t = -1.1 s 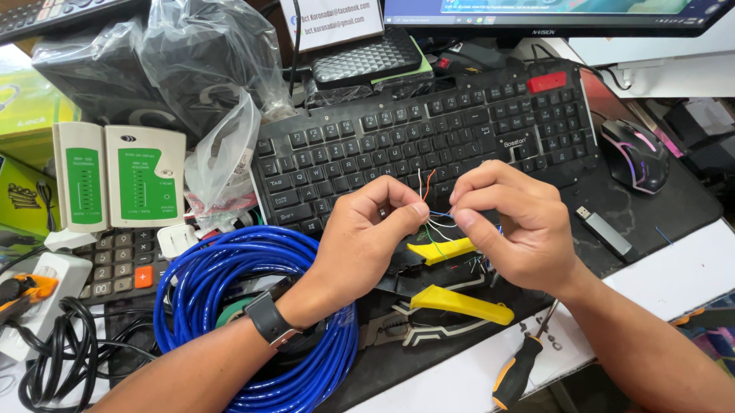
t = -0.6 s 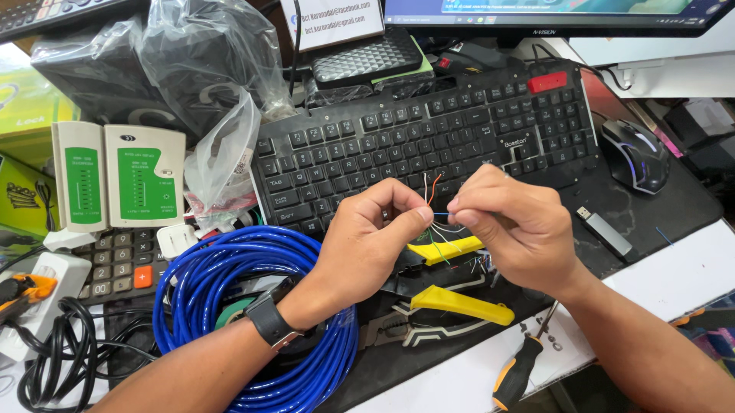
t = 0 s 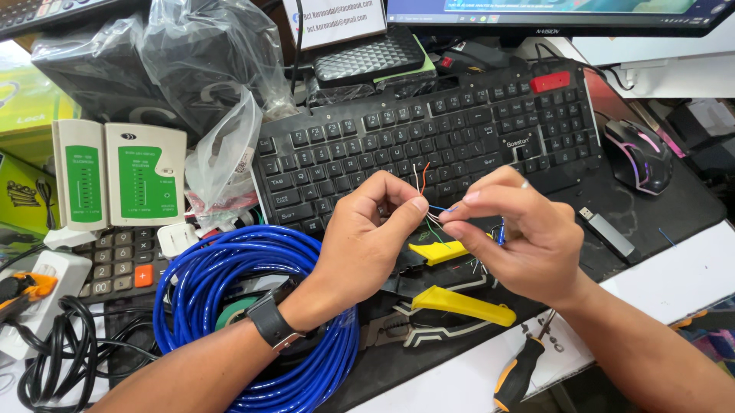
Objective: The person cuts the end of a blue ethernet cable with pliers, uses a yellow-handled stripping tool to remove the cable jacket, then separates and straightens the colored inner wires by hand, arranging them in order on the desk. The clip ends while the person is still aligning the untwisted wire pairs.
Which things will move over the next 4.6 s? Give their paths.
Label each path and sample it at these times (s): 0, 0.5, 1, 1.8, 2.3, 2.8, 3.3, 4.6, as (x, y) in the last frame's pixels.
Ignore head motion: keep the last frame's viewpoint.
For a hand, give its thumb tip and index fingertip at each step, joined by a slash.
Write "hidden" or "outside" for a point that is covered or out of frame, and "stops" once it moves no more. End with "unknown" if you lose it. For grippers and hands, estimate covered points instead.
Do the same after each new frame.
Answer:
blue ethernet cable end with colored wires: (431, 212) (425, 212) (431, 214) (444, 226) (457, 238) (436, 212) stops
left hand: (424, 204)/(418, 209) (415, 202)/(417, 208) (421, 210)/(420, 212) (444, 242)/(436, 224) (454, 248)/(449, 241) (430, 213)/(425, 210) (431, 215)/(425, 214) (436, 217)/(431, 215)
right hand: (451, 226)/(468, 194) (451, 232)/(451, 215) (444, 232)/(460, 212) (462, 226)/(482, 206) (474, 218)/(517, 219) (460, 232)/(466, 193) (449, 229)/(449, 213) (493, 190)/(544, 177)

